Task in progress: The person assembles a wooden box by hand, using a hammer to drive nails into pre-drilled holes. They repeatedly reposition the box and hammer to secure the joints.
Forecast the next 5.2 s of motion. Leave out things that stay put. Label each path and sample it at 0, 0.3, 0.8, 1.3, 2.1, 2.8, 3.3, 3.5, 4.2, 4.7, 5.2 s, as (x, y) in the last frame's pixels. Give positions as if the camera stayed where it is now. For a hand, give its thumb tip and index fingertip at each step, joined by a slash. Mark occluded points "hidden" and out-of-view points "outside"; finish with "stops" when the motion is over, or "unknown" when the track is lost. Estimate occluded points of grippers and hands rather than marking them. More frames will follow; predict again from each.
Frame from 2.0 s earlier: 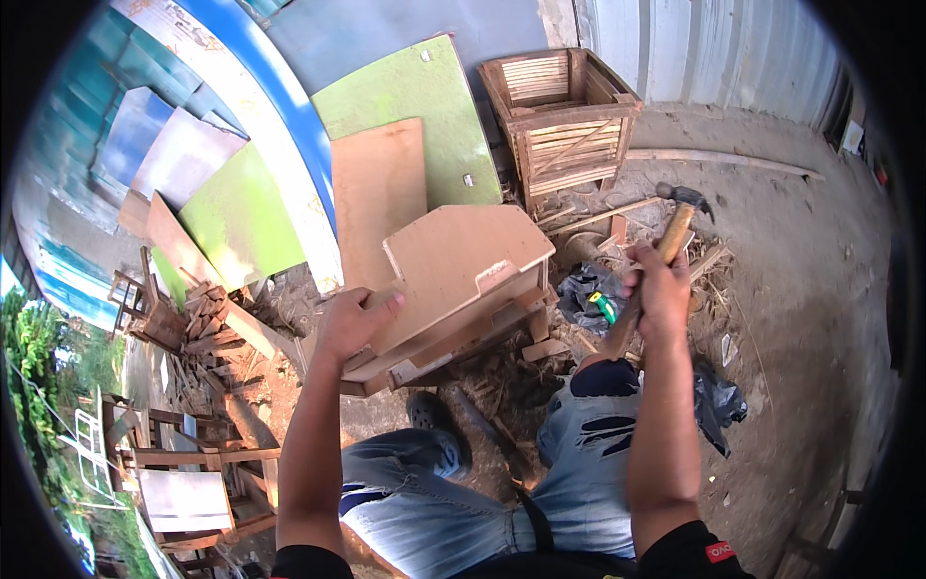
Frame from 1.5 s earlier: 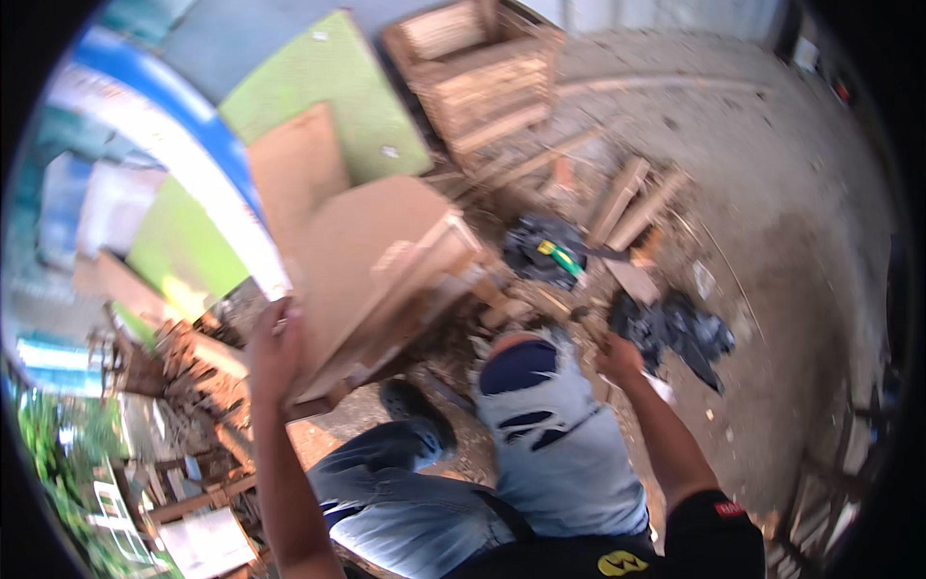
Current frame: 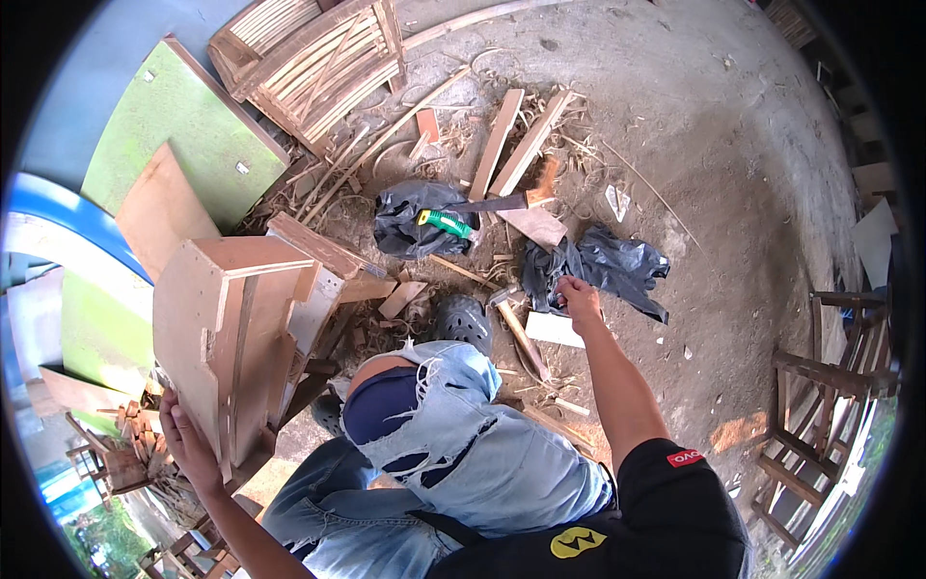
claw hammer with wooden handle: (518, 331) (518, 331) (518, 331) (518, 331) (518, 331) (518, 331) (518, 331) (518, 331) (530, 305) (439, 200) (188, 287)
small nails: hidden hidden hidden hidden hidden (375, 371) (319, 407) hidden hidden hidden hidden
left hand: (170, 409)/(173, 392) (191, 412)/(178, 393) (167, 397)/(165, 382) (189, 403)/(182, 389) (194, 388)/(186, 380) (354, 415)/(340, 368) (294, 407)/(306, 408) (273, 408)/(285, 412) (140, 384)/(145, 374) (159, 317)/(167, 311) (160, 318)/(167, 307)
right hand: (557, 281)/(555, 278) (510, 261)/(504, 258) (568, 289)/(570, 283) (564, 291)/(569, 287) (574, 283)/(573, 285) (398, 362)/(404, 354) (411, 339)/(403, 338) (496, 285)/(497, 289) (536, 318)/(547, 306) (458, 200)/(471, 191) (253, 244)/(266, 228)

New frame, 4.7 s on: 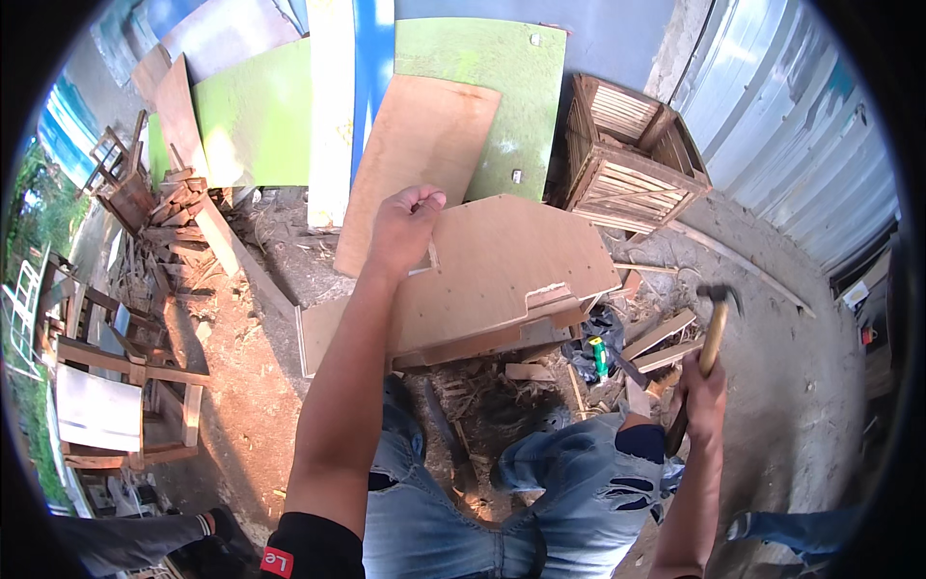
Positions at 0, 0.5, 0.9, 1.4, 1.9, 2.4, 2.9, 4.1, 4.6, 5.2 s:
plywood box assembly: (485, 282) (485, 282) (493, 296) (506, 300) (513, 301) (514, 299) (507, 299) (494, 309) (499, 301) (498, 300)
claw hammer with wooden handle: (706, 359) (647, 276) (651, 316) (657, 315) (659, 316) (659, 317) (655, 294) (586, 267) (589, 254) (589, 252)
left hand: (441, 196)/(440, 199) (448, 199)/(447, 198) (476, 215)/(472, 217) (496, 216)/(488, 214) (499, 214)/(492, 212) (502, 214)/(494, 211) (515, 218)/(506, 216) (511, 234)/(511, 226) (522, 224)/(512, 220) (512, 226)/(513, 218)
right hand: (684, 361)/(685, 361) (623, 279)/(628, 279) (622, 316)/(630, 315) (622, 317)/(628, 316) (622, 316)/(628, 318) (623, 315)/(627, 317) (624, 305)/(637, 274) (568, 278)/(576, 224) (571, 269)/(576, 215) (570, 270)/(572, 214)

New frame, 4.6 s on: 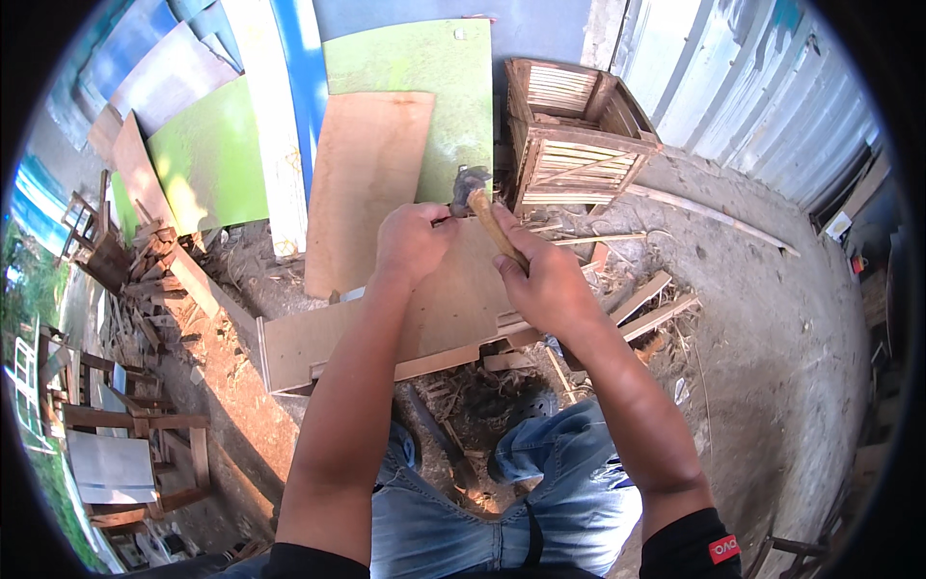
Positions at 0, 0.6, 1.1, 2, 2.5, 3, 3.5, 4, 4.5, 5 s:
claw hammer with wooden handle: (505, 243) (505, 242) (503, 233) (500, 229) (501, 227) (497, 249) (502, 241) (525, 250) stops
small nails: (450, 217) (454, 217) hidden hidden hidden hidden hidden (374, 199) (382, 189) (403, 214)
left hand: (458, 222)/(449, 219) (449, 225)/(450, 217) (437, 215)/(441, 198) (435, 217)/(441, 203) (437, 219)/(446, 209) (439, 222)/(448, 210) (438, 216)/(442, 200) (371, 206)/(373, 192) (381, 200)/(376, 193) (402, 214)/(403, 210)
right hand: (506, 259)/(502, 204) (505, 259)/(497, 203) (505, 255)/(500, 197) (503, 254)/(496, 191) (505, 248)/(503, 192) (504, 265)/(494, 212) (502, 266)/(499, 211) (518, 264)/(528, 219) stops

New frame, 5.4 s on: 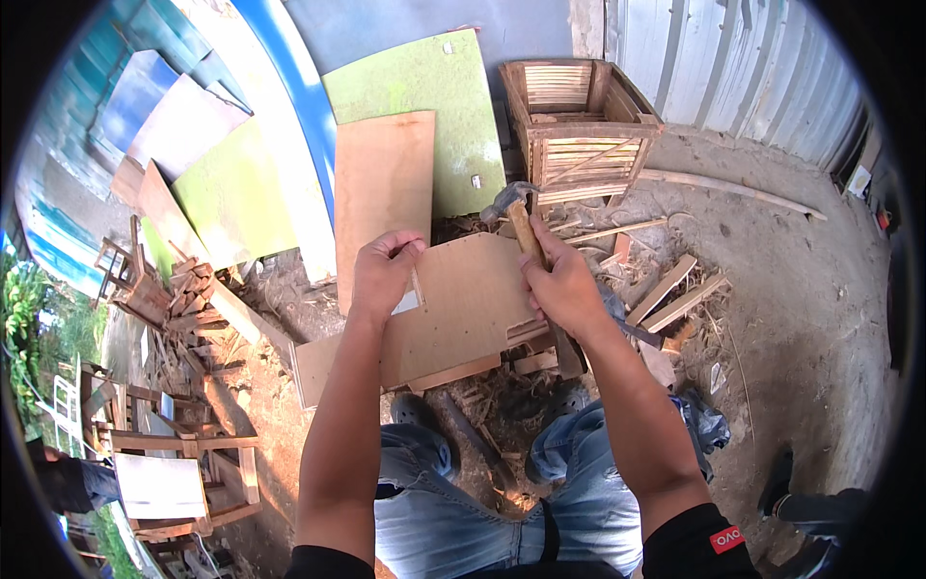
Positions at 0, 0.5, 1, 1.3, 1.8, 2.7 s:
claw hammer with wooden handle: (534, 255) (534, 257) (534, 255) (533, 255) (467, 252) (473, 249)
right hand: (525, 263)/(536, 221) (522, 261)/(534, 221) (522, 260)/(534, 221) (521, 258)/(530, 221) (480, 279)/(464, 223) (481, 274)/(472, 224)

